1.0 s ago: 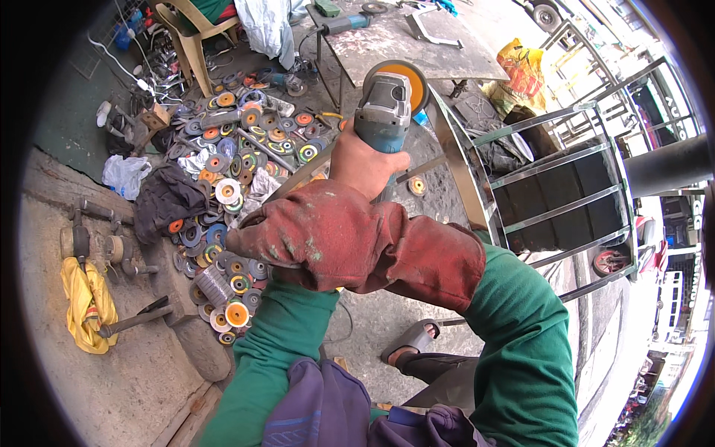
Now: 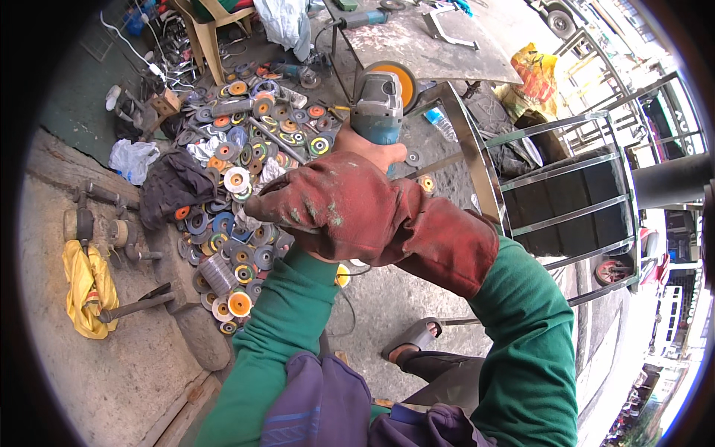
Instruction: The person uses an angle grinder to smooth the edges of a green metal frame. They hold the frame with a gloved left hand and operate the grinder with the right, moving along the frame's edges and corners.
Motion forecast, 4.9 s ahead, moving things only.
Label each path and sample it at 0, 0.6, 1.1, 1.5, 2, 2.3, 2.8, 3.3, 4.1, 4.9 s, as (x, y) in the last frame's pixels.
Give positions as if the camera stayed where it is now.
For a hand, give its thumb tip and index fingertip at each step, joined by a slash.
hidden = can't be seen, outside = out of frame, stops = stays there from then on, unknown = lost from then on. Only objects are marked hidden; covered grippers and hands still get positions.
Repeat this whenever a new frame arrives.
teal angle grinder with orange disc: (379, 116) (390, 112) (419, 116) (416, 108) (372, 133) (357, 135) (379, 124) (344, 148) (352, 137) (374, 139)
left hand: (402, 150)/(382, 128) (413, 147)/(389, 121) (423, 152)/(398, 117) (420, 147)/(399, 116) (392, 161)/(372, 141) (385, 161)/(363, 145) (402, 156)/(377, 131) (376, 169)/(366, 163) (377, 159)/(366, 159) (390, 168)/(371, 159)
right hand: (330, 144)/(351, 133) (333, 150)/(349, 137) (363, 153)/(371, 148) (347, 154)/(355, 149) (330, 246)/(299, 218) (331, 253)/(296, 219) (336, 244)/(297, 210) (329, 263)/(292, 235) (341, 243)/(303, 217) (590, 306)/(593, 277)

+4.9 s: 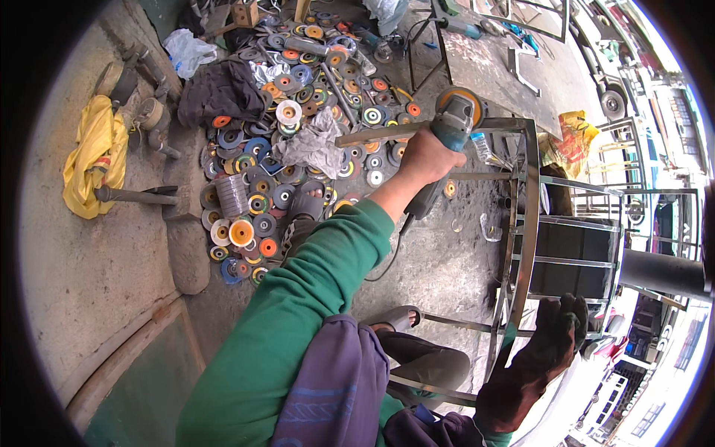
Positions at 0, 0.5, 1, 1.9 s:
teal angle grinder with orange disc: (449, 132) (354, 147) (342, 149) (345, 150)
left hand: (454, 160)/(438, 146) (380, 149)/(372, 150) (363, 156)/(357, 157) (358, 160)/(354, 157)
right hand: (576, 320)/(579, 302) (550, 352)/(559, 339) (548, 344)/(558, 328) (540, 343)/(549, 327)

